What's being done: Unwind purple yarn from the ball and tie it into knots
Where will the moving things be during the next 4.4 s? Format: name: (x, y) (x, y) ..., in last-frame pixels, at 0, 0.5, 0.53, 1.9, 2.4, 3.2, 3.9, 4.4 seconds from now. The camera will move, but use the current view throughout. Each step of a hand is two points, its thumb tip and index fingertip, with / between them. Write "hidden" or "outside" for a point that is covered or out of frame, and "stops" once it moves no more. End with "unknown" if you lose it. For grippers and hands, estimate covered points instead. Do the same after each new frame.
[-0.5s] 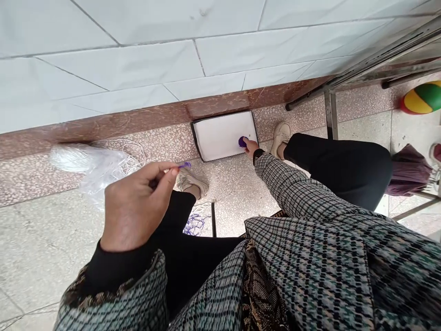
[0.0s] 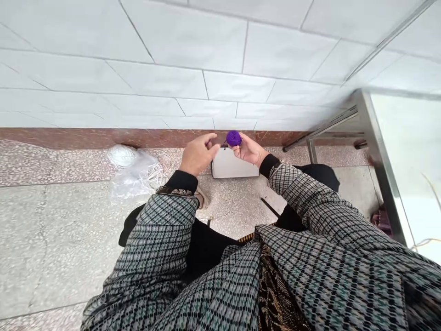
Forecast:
purple yarn ball: (234, 139) (231, 142) (232, 143) (239, 136) (233, 140) (239, 125) (260, 107) (248, 134)
loose purple yarn strand: (219, 147) (218, 147) (218, 148) (225, 137) (223, 137) (237, 141) (237, 129) (224, 124)
left hand: (218, 146)/(217, 137) (223, 143)/(220, 148) (223, 143)/(220, 149) (228, 136)/(222, 129) (236, 133)/(225, 132) (240, 145)/(239, 149) (234, 144)/(231, 149) (230, 127)/(225, 133)
right hand: (236, 132)/(233, 138) (228, 133)/(226, 137) (229, 134)/(226, 137) (244, 135)/(240, 136) (237, 143)/(231, 139) (235, 124)/(239, 122) (259, 110)/(257, 105) (253, 140)/(243, 126)

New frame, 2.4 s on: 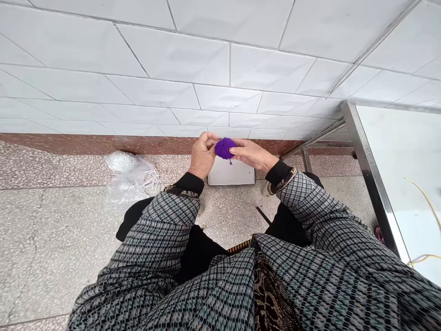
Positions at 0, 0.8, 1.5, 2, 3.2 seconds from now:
purple yarn ball: (225, 148) (232, 134) (250, 117) (239, 144) (252, 104)
loose purple yarn strand: (214, 145) (229, 149) (228, 137) (213, 133) (220, 122)
left hand: (226, 141)/(216, 140) (231, 153)/(230, 156) (225, 152)/(221, 156) (219, 136)/(214, 141) (216, 128)/(215, 135)
right hand: (225, 151)/(222, 147) (226, 132)/(231, 131) (247, 120)/(246, 115) (239, 148)/(231, 135) (247, 108)/(243, 100)

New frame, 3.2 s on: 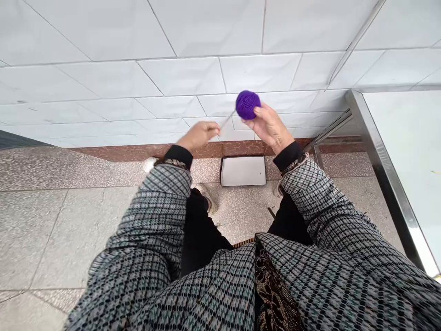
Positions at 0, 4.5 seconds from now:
purple yarn ball: (247, 105) (241, 157)
loose purple yarn strand: (223, 125) (232, 147)
left hand: (219, 131)/(219, 137) (228, 147)/(228, 152)
right hand: (240, 109)/(240, 103) (243, 157)/(238, 148)

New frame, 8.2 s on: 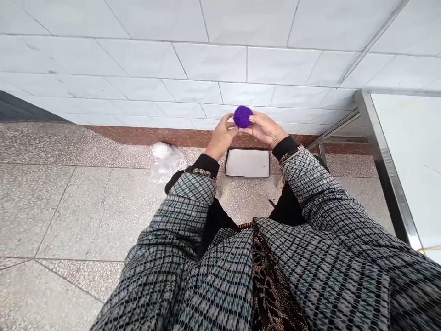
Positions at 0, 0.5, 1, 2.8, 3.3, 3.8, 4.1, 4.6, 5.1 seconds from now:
purple yarn ball: (243, 117) (248, 134) (250, 129) hidden (293, 92) (255, 118) (248, 124) (246, 122) (244, 119)
loose purple yarn strand: (231, 129) (240, 141) (251, 145) (223, 125) (224, 136) (225, 148) (224, 141) (243, 145) (236, 144)
left hand: (235, 127)/(235, 115) (239, 142)/(237, 147) (245, 150)/(242, 155) (195, 151)/(186, 155) unknown
right hand: (242, 114)/(242, 112) (249, 140)/(247, 131) (250, 133)/(249, 125) unknown

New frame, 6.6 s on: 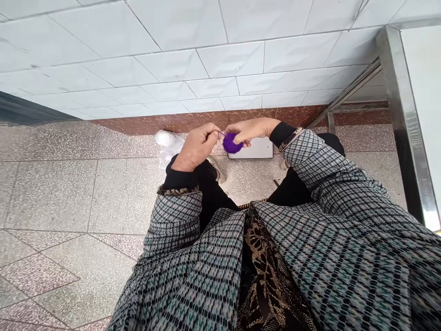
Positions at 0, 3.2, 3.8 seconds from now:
purple yarn ball: (232, 143) (239, 123) (233, 116)
loose purple yarn strand: (221, 133) (202, 144) (236, 139)
left hand: (218, 134)/(219, 141) (164, 139)/(163, 130) (233, 151)/(233, 156)
right hand: (235, 146)/(226, 139) (243, 123)/(218, 123) (228, 123)/(228, 109)

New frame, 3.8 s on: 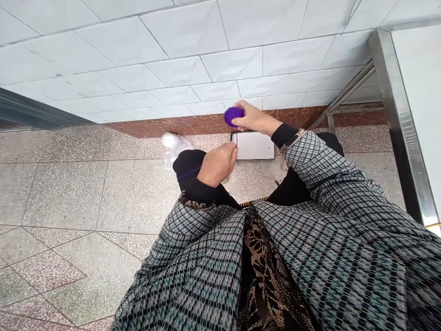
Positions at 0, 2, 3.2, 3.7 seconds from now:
purple yarn ball: (234, 117) (236, 155) (295, 43) (329, 33)
loose purple yarn strand: (236, 138) (218, 139) hidden hidden
left hand: (234, 149)/(234, 155) (214, 141)/(214, 148) unknown
right hand: (229, 123)/(230, 110) (234, 154)/(229, 145) (303, 46)/(284, 45) (340, 37)/(340, 39)

